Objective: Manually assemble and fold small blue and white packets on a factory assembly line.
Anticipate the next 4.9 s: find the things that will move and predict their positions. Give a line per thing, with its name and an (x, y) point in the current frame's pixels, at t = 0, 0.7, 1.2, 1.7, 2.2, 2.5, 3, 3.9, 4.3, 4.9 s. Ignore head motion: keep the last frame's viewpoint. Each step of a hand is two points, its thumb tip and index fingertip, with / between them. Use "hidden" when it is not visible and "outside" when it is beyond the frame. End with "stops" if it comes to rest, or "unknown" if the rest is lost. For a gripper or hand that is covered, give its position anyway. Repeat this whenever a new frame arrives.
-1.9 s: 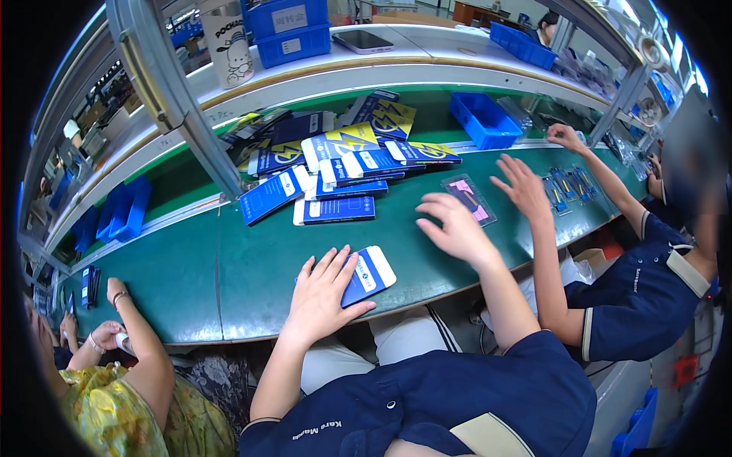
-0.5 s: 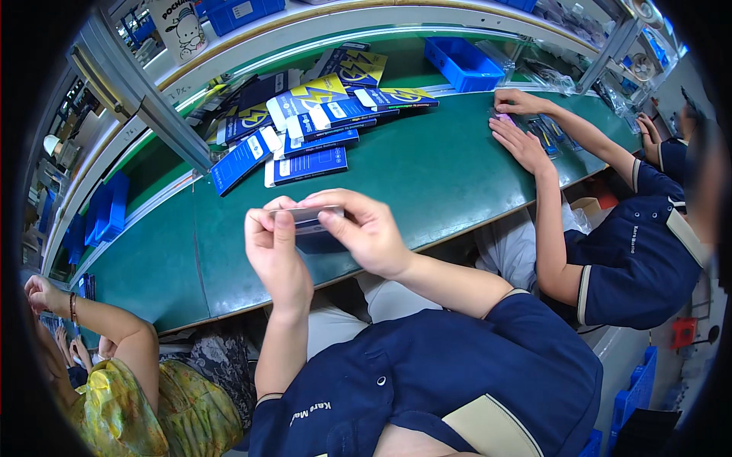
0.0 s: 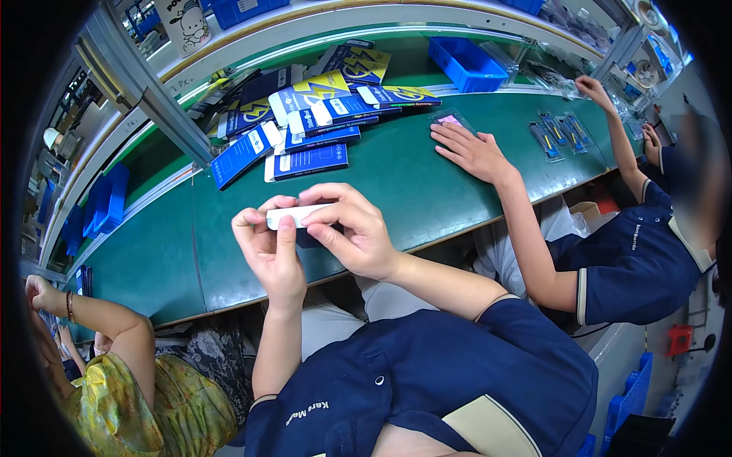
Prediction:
blue and white packet box: (302, 223) (266, 223) (221, 241) (221, 241) (221, 241) (221, 241) (221, 241) hidden hidden hidden
blue and white packet box: (307, 161) (307, 161) (313, 221) (346, 228) (294, 204) (293, 205) (297, 212) (209, 230) stops
blue and white packet box: (317, 138) (317, 138) (317, 138) (317, 138) (317, 138) (317, 138) (317, 138) (330, 197) (323, 201) (319, 204)
clear tray with pink and black part: (451, 122) (451, 122) (433, 121) (394, 216) hidden hidden hidden hidden hidden hidden
left hand: (279, 214)/(266, 215) (296, 237)/(248, 206) (332, 252)/(308, 215) (369, 254)/(350, 204) (336, 212)/(256, 189) (309, 211)/(259, 202) (272, 204)/(261, 203) (191, 242)/(169, 226) (168, 326)/(156, 323) (182, 286)/(186, 263)
right hand: (313, 227)/(305, 214) (312, 199)/(313, 163) (421, 131)/(427, 114) (422, 235)/(409, 206) (316, 193)/(293, 191) (308, 193)/(292, 188) (299, 199)/(308, 182) (324, 241)/(327, 224) (321, 242)/(322, 225) (314, 246)/(316, 229)

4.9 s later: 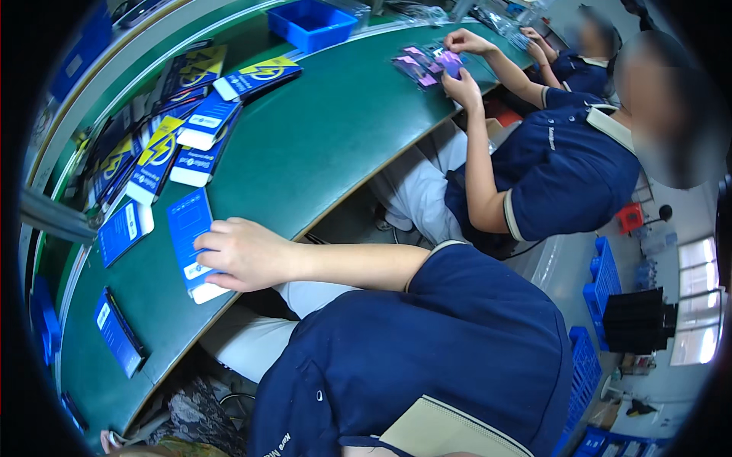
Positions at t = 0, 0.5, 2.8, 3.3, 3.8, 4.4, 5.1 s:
blue and white packet box: (196, 243) (197, 238) (181, 264) (181, 264) (181, 264) (210, 253) (187, 234)
clear tray with pink and black part: hidden hidden hidden (172, 153) (172, 153) (243, 178) hidden
left hand: (130, 375)/(123, 348) (125, 351)/(123, 320) unknown

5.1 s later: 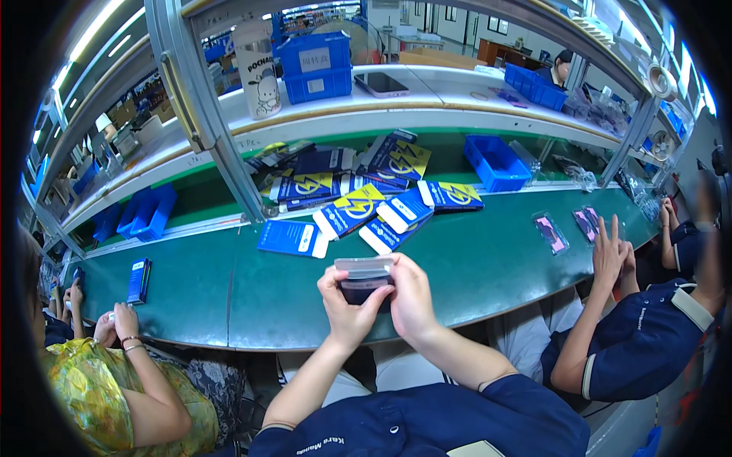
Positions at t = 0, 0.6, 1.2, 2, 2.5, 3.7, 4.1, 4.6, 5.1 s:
blue and white packet box: (365, 282) (364, 290) (259, 287) (229, 285) stops
blue and white packet box: (292, 239) (292, 239) (292, 239) (303, 286) (312, 295) (392, 293) (383, 277) (379, 275) (385, 275)
left hand: (387, 289)/(341, 273) (349, 269)/(337, 269) (282, 305)/(249, 275) (321, 253)/(315, 251) (328, 263)/(321, 262) (394, 316)/(392, 267) (403, 294)/(360, 263) (355, 267)/(342, 255) (381, 296)/(354, 254)
right hand: (390, 267)/(374, 258) (370, 278)/(379, 266) (328, 286)/(315, 250) (324, 308)/(326, 287) (345, 317)/(336, 291) (431, 313)/(425, 286) (397, 276)/(383, 261) (380, 278)/(384, 257) (379, 277)/(390, 259)

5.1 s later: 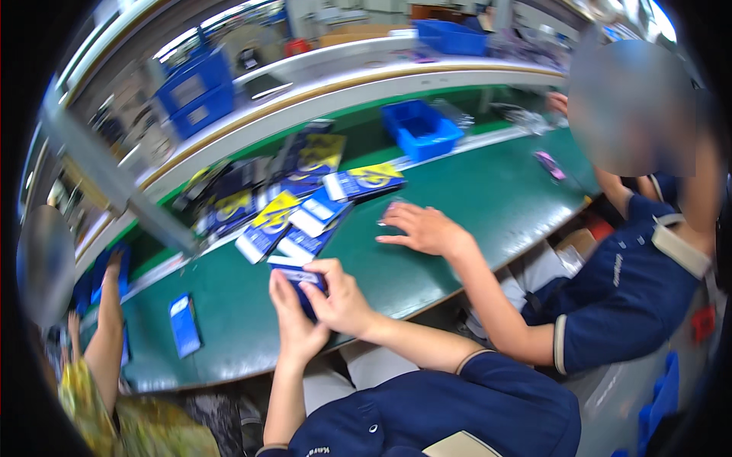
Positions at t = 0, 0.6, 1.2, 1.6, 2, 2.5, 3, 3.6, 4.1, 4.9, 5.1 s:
blue and white packet box: (304, 286) (185, 325) (185, 325) (185, 325) (185, 325) (185, 325) (185, 325) hidden hidden hidden hidden
blue and yellow packet box: (300, 246) (301, 295) (324, 303) (312, 307) (312, 308) (298, 318) (302, 305) (167, 350) (167, 350) (167, 350) hidden
blue and white packet box: (319, 213) (319, 213) (319, 213) (319, 213) (319, 213) (319, 213) (319, 213) (304, 297) (344, 305) (310, 302) (308, 298)
clear tray with pink and black part: (397, 211) (397, 211) (375, 278) (346, 300) hidden hidden hidden hidden hidden hidden hidden
clear tray with pink and black part: (550, 166) (550, 166) (550, 166) (550, 166) (550, 166) (550, 166) (550, 166) (550, 166) (404, 242) hidden hidden
left hand: (317, 302)/(274, 270) (268, 336)/(238, 301) (332, 319)/(309, 284) (330, 324)/(303, 287) (342, 318)/(309, 273) (291, 277)/(278, 277) (319, 290)/(281, 266) (261, 327)/(230, 293) (356, 325)/(336, 290) (305, 280)/(286, 281) (295, 273)/(282, 274)
right hand: (302, 287)/(307, 267) (333, 334)/(313, 314) (401, 288)/(395, 260) (394, 303)/(370, 287) (367, 302)/(339, 277) (318, 283)/(310, 274) (320, 281)/(328, 256) (340, 329)/(328, 310) (412, 262)/(420, 243) (322, 279)/(315, 272) (317, 272)/(317, 256)

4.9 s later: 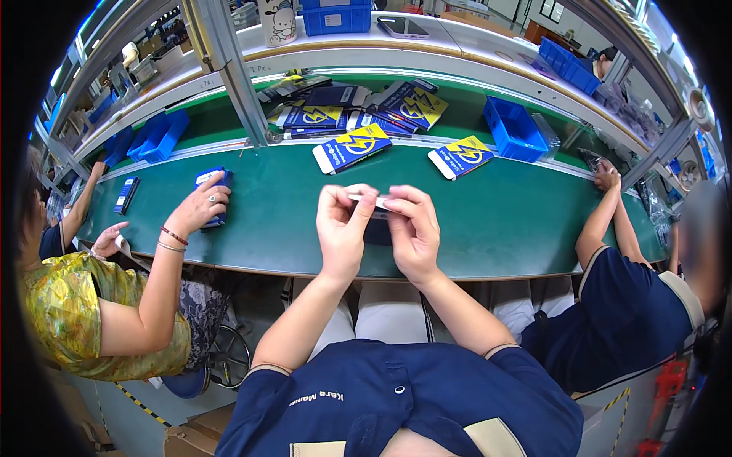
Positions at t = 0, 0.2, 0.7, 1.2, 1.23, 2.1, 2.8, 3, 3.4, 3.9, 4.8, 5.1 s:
blue and white packet box: (379, 222) (377, 217) (378, 219) (343, 202) (332, 201) (226, 197) stops
blue and yellow packet box: (351, 149) (351, 149) (351, 149) (351, 149) (351, 149) (361, 189) (330, 162) (330, 154) (324, 150) (345, 176) (355, 185) (359, 182)
left hand: (376, 203)/(356, 197) (370, 193)/(355, 189) (373, 183)/(359, 185) (356, 235)/(335, 182) (346, 235)/(324, 184) (351, 202)/(354, 172) (341, 198)/(329, 148) (331, 181)/(314, 132) (320, 171)/(315, 131) (337, 187)/(342, 157) (345, 192)/(351, 165) (342, 194)/(354, 162)
right hand: (391, 210)/(388, 201) (388, 201)/(394, 187) (380, 225)/(404, 203) (352, 200)/(368, 179) (343, 199)/(355, 178) (360, 219)/(364, 177) (334, 204)/(332, 177) (354, 174)/(350, 161) (360, 157)/(350, 145) (341, 195)/(337, 187) (354, 202)/(346, 197) (355, 196)/(344, 180)

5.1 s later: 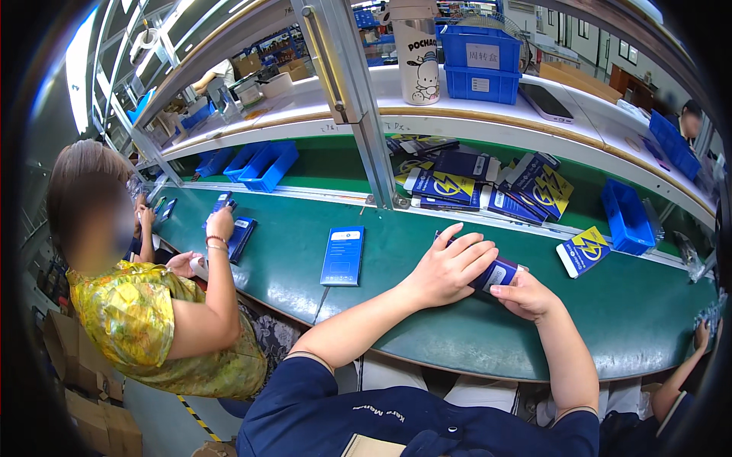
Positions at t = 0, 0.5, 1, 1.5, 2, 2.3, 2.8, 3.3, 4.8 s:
blue and yellow packet box: (494, 274) (488, 275) (490, 280) (484, 276) (482, 280) (480, 285) (481, 276) (486, 279) (485, 269)
left hand: (472, 280)/(494, 254) (481, 284)/(487, 258) (479, 283)/(482, 270) (465, 274)/(472, 264) (468, 276)/(479, 264) (472, 283)/(486, 268) (460, 273)/(479, 261) (454, 269)/(475, 257) (459, 248)/(482, 231)
right hand: (489, 290)/(477, 268) (473, 297)/(470, 277) (473, 301)/(471, 282) (468, 302)/(472, 281) (463, 310)/(467, 280) (462, 313)/(466, 288) (458, 310)/(461, 283) (462, 307)/(467, 281) (468, 298)/(460, 270)

